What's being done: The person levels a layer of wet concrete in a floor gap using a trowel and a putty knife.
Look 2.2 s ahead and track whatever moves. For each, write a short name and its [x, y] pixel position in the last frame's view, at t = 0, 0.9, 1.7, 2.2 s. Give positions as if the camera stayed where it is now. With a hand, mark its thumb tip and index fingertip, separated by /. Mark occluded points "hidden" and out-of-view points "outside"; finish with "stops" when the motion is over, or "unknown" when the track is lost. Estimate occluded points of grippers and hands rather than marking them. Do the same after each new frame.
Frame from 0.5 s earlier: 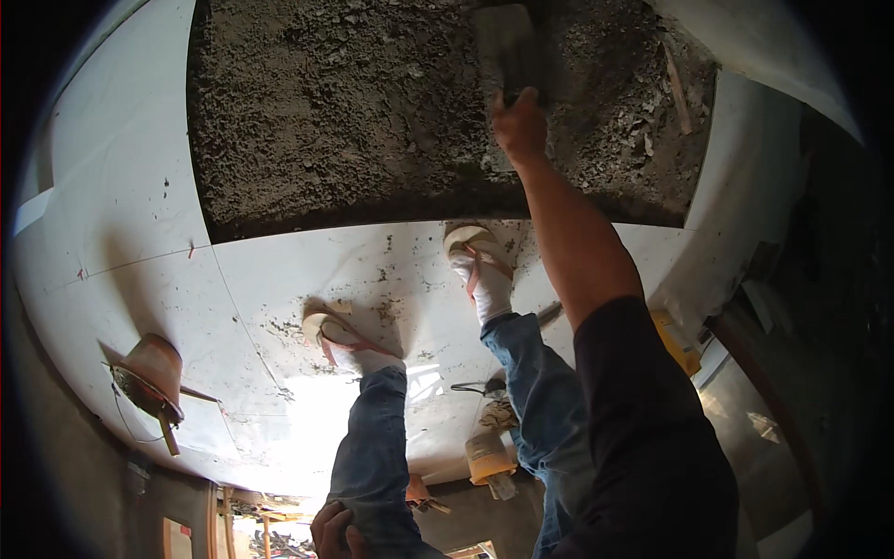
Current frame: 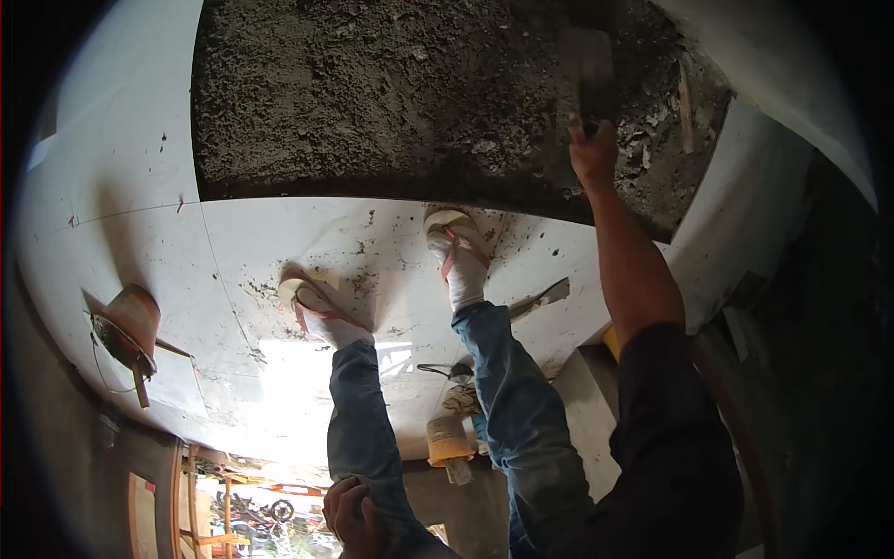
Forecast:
flat rectangular trowel: [587, 75] [389, 179] [535, 190] [638, 213]
left hand: [367, 503]/[363, 492] [449, 487]/[442, 480] [467, 486]/[459, 478] [433, 490]/[423, 480]
right hand: [560, 117]/[587, 125] [411, 224]/[422, 203] [550, 216]/[568, 192] [629, 220]/[650, 219]

